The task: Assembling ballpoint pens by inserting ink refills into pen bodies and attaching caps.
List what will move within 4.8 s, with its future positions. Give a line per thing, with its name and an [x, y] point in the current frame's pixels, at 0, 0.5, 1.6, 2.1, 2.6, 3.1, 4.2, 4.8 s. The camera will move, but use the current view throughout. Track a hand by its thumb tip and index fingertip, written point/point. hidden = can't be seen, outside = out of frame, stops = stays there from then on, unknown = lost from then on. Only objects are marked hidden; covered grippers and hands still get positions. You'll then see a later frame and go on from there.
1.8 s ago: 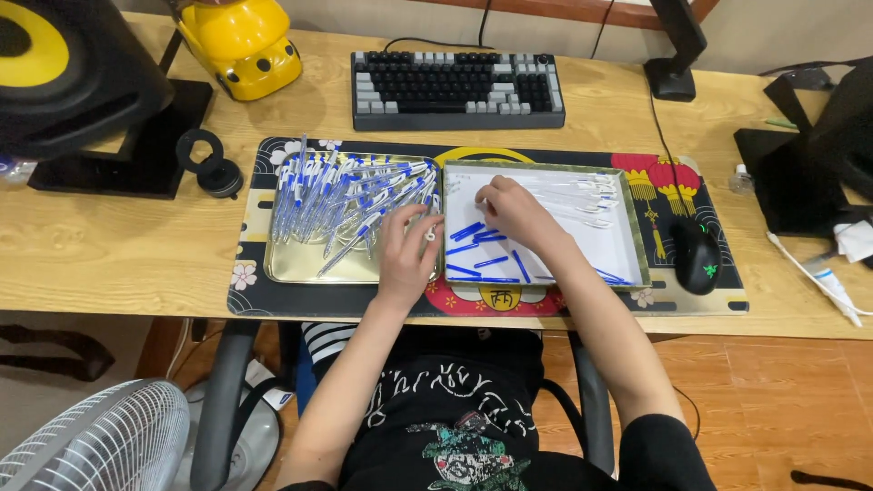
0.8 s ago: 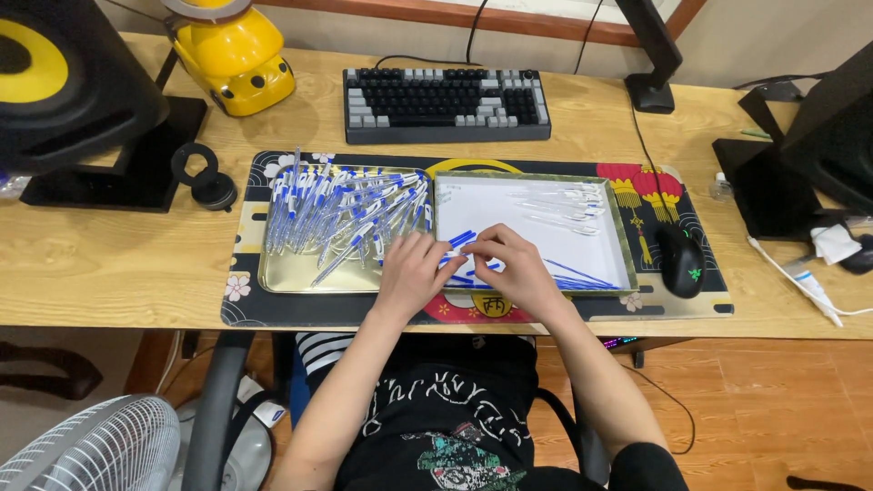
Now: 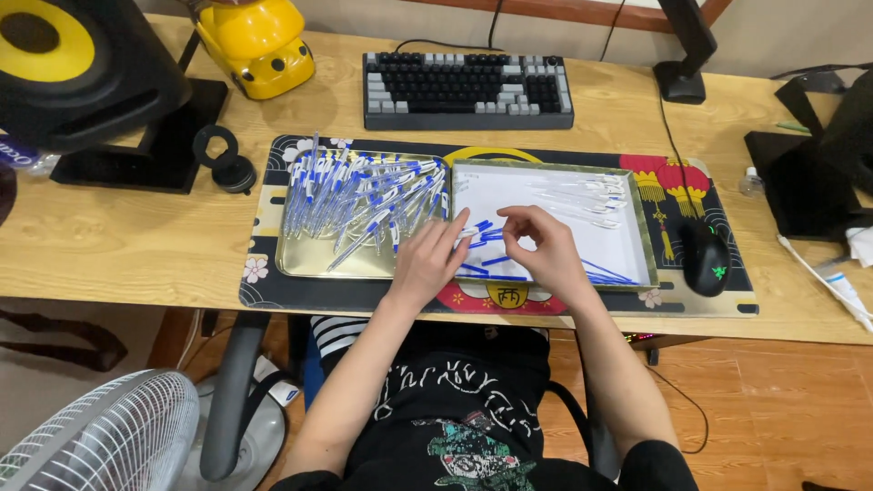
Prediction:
blue ink refill: hidden hidden [583, 231] [536, 250] [507, 238] hidden hidden hidden
blue pen cap: [530, 265] [530, 265] [530, 265] [530, 265] [530, 265] [530, 264] [502, 241] [500, 240]
left hand: [468, 237]/[469, 218] [470, 245]/[466, 236] [473, 244]/[469, 237] [472, 244]/[469, 236] [473, 245]/[471, 238] [473, 244]/[467, 235] [469, 245]/[466, 235] [472, 248]/[469, 242]
right hand: [505, 238]/[497, 212] [502, 243]/[493, 215] [588, 253]/[595, 248] [533, 237]/[538, 231] [520, 242]/[512, 234] [524, 264]/[521, 250] [506, 241]/[494, 224] [495, 245]/[488, 236]

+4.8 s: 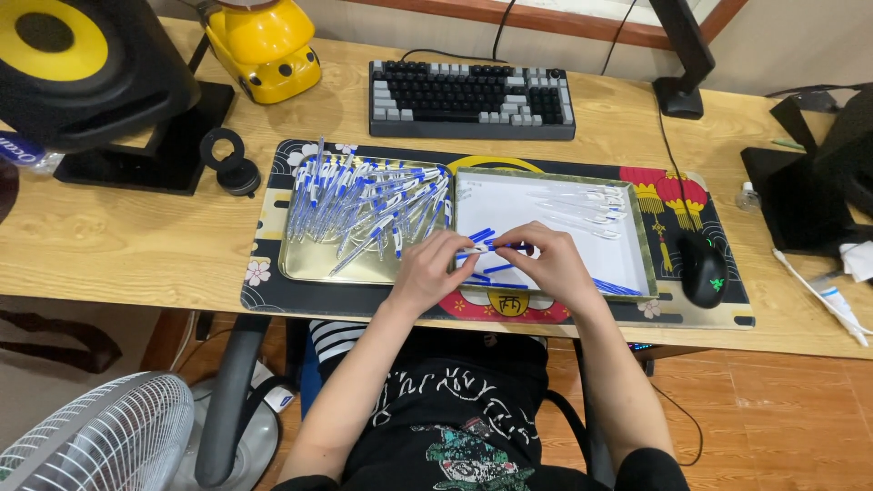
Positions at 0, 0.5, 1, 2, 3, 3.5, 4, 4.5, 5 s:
clear pen body with white clip: [473, 250] [472, 256] [473, 262] [507, 286] [480, 252] [464, 230] [417, 212] hidden hidden
left hand: [476, 254]/[473, 248] [478, 258]/[477, 252] [483, 266]/[484, 255] [509, 289]/[520, 268] [476, 261]/[474, 249] [474, 248]/[463, 224] [421, 223]/[417, 203] [450, 234]/[434, 254] [448, 243]/[456, 223]
right hand: [499, 252]/[493, 243] [492, 260]/[485, 247] [464, 262]/[476, 209] [547, 276]/[547, 217] [619, 265]/[622, 212] [616, 261]/[611, 217] [623, 258]/[611, 216] [566, 228]/[564, 218] [546, 228]/[539, 206]

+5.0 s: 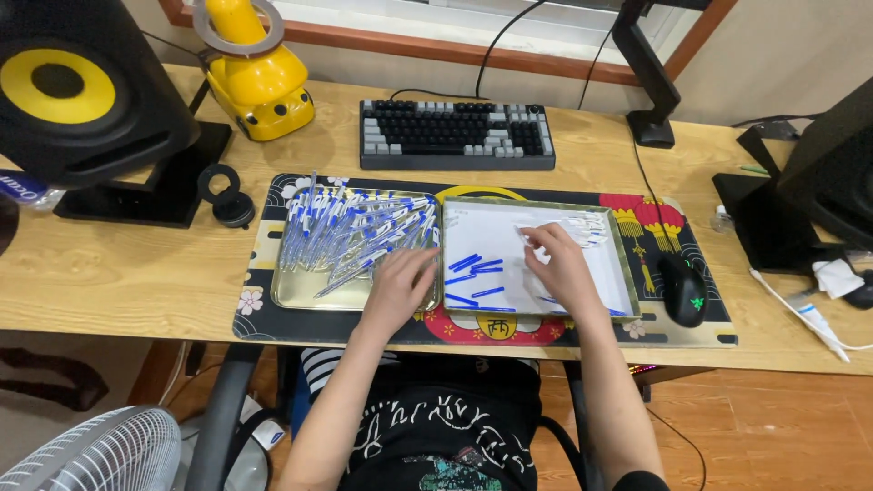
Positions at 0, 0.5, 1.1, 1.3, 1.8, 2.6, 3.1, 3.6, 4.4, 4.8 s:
clear pen body with white clip: [527, 237] [416, 238] [397, 262] [399, 264] [398, 267] [422, 267] [449, 260] stops
blue ink refill: hidden hidden hidden hidden hidden hidden hidden hidden [551, 264] [541, 245]
left hand: [434, 270]/[442, 250] [413, 256]/[403, 225] [408, 254]/[411, 246] [410, 255]/[413, 248] [407, 257]/[408, 250] [423, 263]/[430, 251] [450, 260]/[454, 245] stops
right hand: [528, 254]/[520, 233] [451, 257]/[440, 228] [448, 248]/[436, 221] [448, 242]/[431, 213] [449, 253]/[443, 229] [482, 231]/[483, 222] [483, 259]/[480, 251] [552, 271]/[546, 266] [554, 268]/[554, 259] [543, 252]/[534, 242]

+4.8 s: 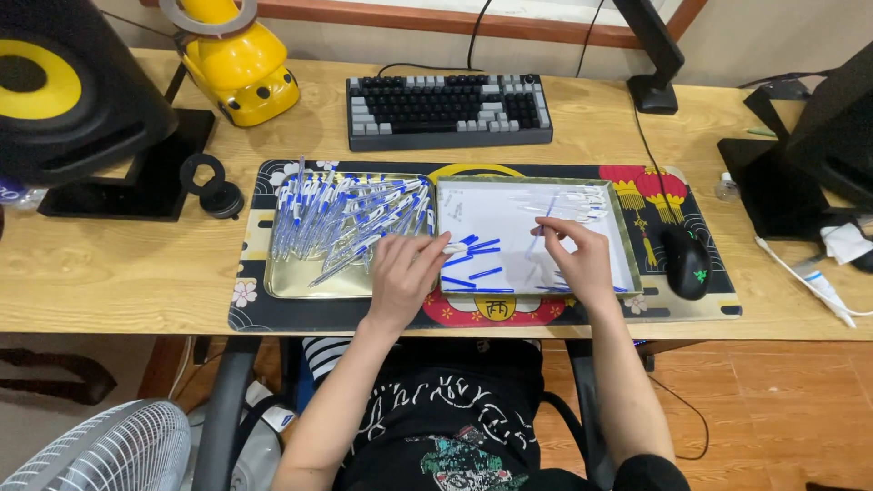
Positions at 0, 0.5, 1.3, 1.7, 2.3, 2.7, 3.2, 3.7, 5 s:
clear pen body with white clip: [452, 248] [450, 250] [439, 249] [465, 262] [461, 260] [457, 258] [439, 250] [449, 254] [463, 265]
blue ink refill: [542, 225] [465, 240] [461, 229] [494, 263] [525, 239] [481, 252] hidden hidden hidden
blue pen cap: hidden hidden hidden hidden hidden hidden hidden [480, 249] [498, 263]
left hand: [445, 250]/[449, 235] [444, 253]/[448, 238] [436, 254]/[439, 238] [463, 266]/[468, 252] [457, 266]/[462, 251] [456, 265]/[461, 246] [439, 259]/[441, 240] [443, 261]/[448, 243] [456, 269]/[466, 250]
right hand: [545, 231]/[535, 221] [503, 262]/[500, 253] [480, 248]/[485, 243] [503, 256]/[502, 248] [558, 229]/[558, 219] [484, 254]/[480, 236] [461, 255]/[460, 249] [475, 253]/[464, 243] [475, 270]/[477, 260]

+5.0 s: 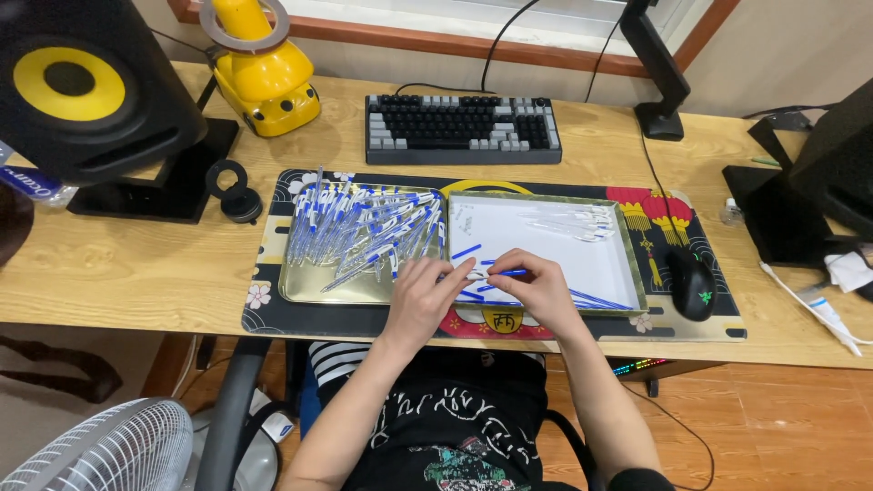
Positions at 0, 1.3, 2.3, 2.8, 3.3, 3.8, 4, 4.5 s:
black computer mouse: [692, 285] [696, 283] [710, 281] [711, 282] [708, 293] stops
clear pen body with white clip: [473, 276] [453, 276] [449, 272] [434, 262] [423, 267] [490, 288] stops
left hand: [467, 279]/[477, 261] [453, 282]/[451, 270] [451, 285]/[448, 267] [431, 279]/[437, 241] [431, 278]/[417, 239] [502, 305]/[502, 296] [486, 302]/[484, 287] [497, 312]/[499, 284]
right hand: [485, 280]/[487, 271] [649, 253]/[657, 241] [694, 282]/[716, 266] [693, 284]/[720, 267] [612, 274]/[622, 252] [506, 288]/[512, 235] [558, 291]/[566, 232] [577, 302]/[597, 238]

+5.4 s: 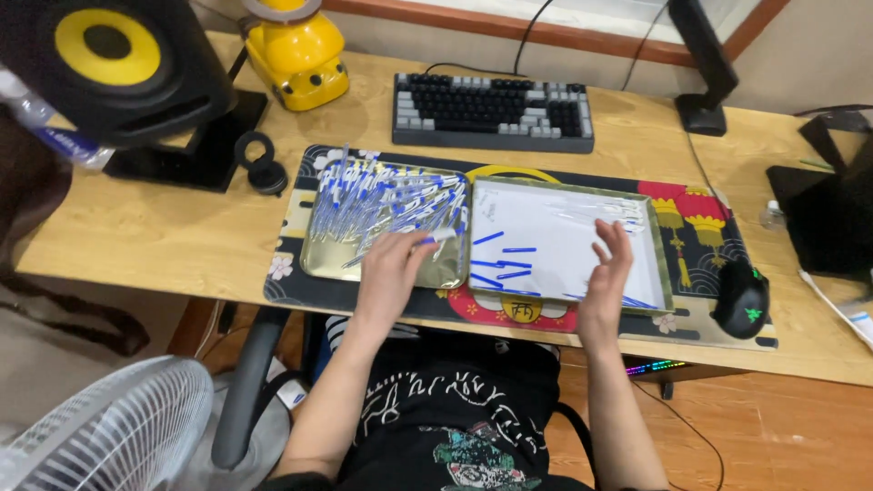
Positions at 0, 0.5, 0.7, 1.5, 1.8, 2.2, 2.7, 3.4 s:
clear pen body with white clip: [436, 236] [426, 215] hidden hidden hidden hidden hidden hidden
clear pen body with white clip: hidden hidden hidden [494, 246] [467, 218] [449, 214] [449, 218] [489, 252]
left hand: [436, 249]/[432, 238] [430, 231]/[430, 206] [441, 241]/[449, 228] [471, 256]/[480, 234] [435, 244]/[446, 221] [439, 237]/[441, 220] [441, 241]/[441, 224] [477, 262]/[483, 246]
right hand: [607, 269]/[618, 223] [566, 248]/[563, 232] [580, 237]/[574, 227] [515, 254]/[503, 244] [475, 224]/[478, 203] [479, 221]/[478, 207] [490, 211]/[481, 198] [532, 246]/[533, 235]

